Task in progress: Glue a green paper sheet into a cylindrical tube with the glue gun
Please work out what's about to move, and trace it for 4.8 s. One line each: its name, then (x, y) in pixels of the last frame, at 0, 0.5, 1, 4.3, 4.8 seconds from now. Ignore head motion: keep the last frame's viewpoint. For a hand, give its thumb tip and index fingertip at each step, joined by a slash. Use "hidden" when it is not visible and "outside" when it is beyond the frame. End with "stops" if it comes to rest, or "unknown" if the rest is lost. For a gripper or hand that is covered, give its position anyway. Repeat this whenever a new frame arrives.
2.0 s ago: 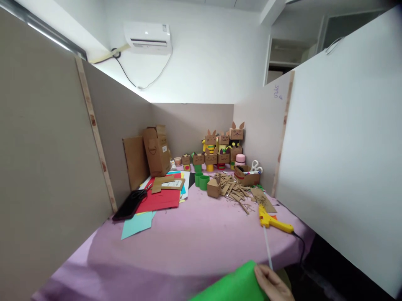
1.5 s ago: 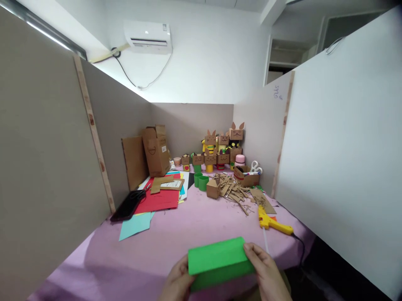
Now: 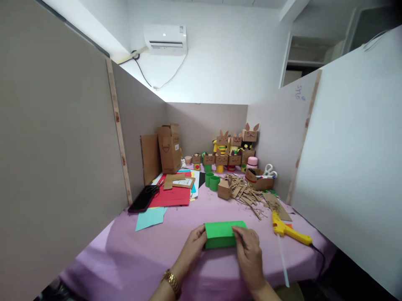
green paper sheet: (224, 234) (220, 233) (221, 233) (223, 220) (222, 220)
yellow glue gun: (285, 229) (285, 229) (285, 229) hidden (232, 238)
left hand: (215, 228)/(223, 226) (215, 230)/(219, 226) (209, 225)/(217, 228) (210, 220)/(204, 210) (209, 216)/(212, 224)
right hand: (236, 234)/(231, 230) (227, 234)/(223, 226) (231, 232)/(227, 224) unknown

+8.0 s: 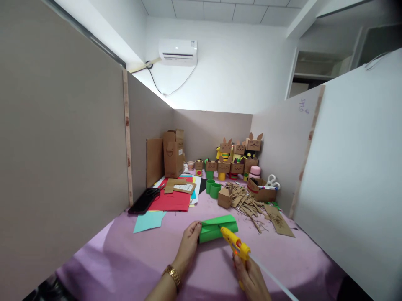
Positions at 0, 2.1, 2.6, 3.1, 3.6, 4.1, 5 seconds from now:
yellow glue gun: (236, 243) (237, 244) (236, 245) (231, 247) (226, 250) (218, 253) (233, 247)
right hand: (236, 255)/(229, 256) (238, 255)/(232, 249) (235, 258)/(231, 251) unknown

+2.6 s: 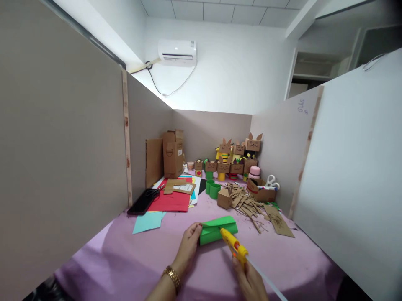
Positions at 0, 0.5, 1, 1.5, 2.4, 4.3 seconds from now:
yellow glue gun: (235, 245) (231, 248) (226, 251) (218, 253) (232, 247) (248, 245)

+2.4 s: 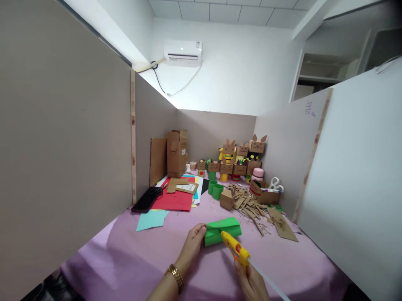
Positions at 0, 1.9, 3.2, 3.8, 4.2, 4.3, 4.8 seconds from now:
green paper sheet: (222, 230) (222, 232) (227, 241) (228, 245) (226, 242) stops
yellow glue gun: (236, 248) (251, 246) (289, 242) stops
left hand: (209, 226)/(212, 232) (209, 226)/(211, 233) (203, 222)/(208, 236) (211, 232)/(204, 228) (211, 230)/(204, 226) (213, 233)/(205, 223) (218, 243)/(200, 214)
right hand: (237, 259)/(234, 250) (251, 258)/(247, 252) unknown

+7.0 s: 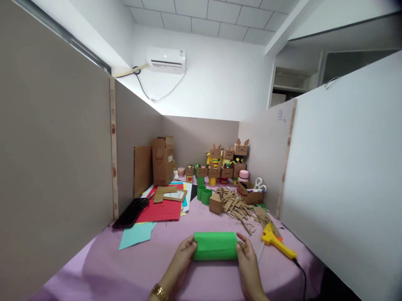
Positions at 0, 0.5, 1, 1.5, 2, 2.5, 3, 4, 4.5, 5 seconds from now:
left hand: (201, 240)/(208, 237) (199, 237)/(206, 235) (199, 237)/(205, 234) (198, 234)/(206, 234) (201, 239)/(205, 233) (205, 245)/(206, 239) (203, 242)/(199, 236) (196, 242)/(195, 229) (200, 245)/(201, 231) (202, 248)/(203, 231)

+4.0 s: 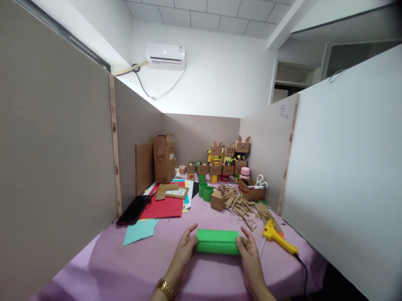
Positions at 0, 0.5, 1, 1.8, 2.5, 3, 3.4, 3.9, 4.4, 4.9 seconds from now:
green paper sheet: (217, 242) (219, 242) (220, 244) (221, 244) (221, 242) (222, 247) (223, 247) (222, 247) (222, 248) (222, 242)
left hand: (198, 237)/(197, 225) (202, 240)/(203, 227) (204, 243)/(205, 227) (201, 241)/(204, 228) (202, 234)/(201, 227) (204, 236)/(202, 230) (207, 240)/(209, 239) (207, 244)/(208, 240) (206, 240)/(207, 243) (198, 231)/(198, 232)

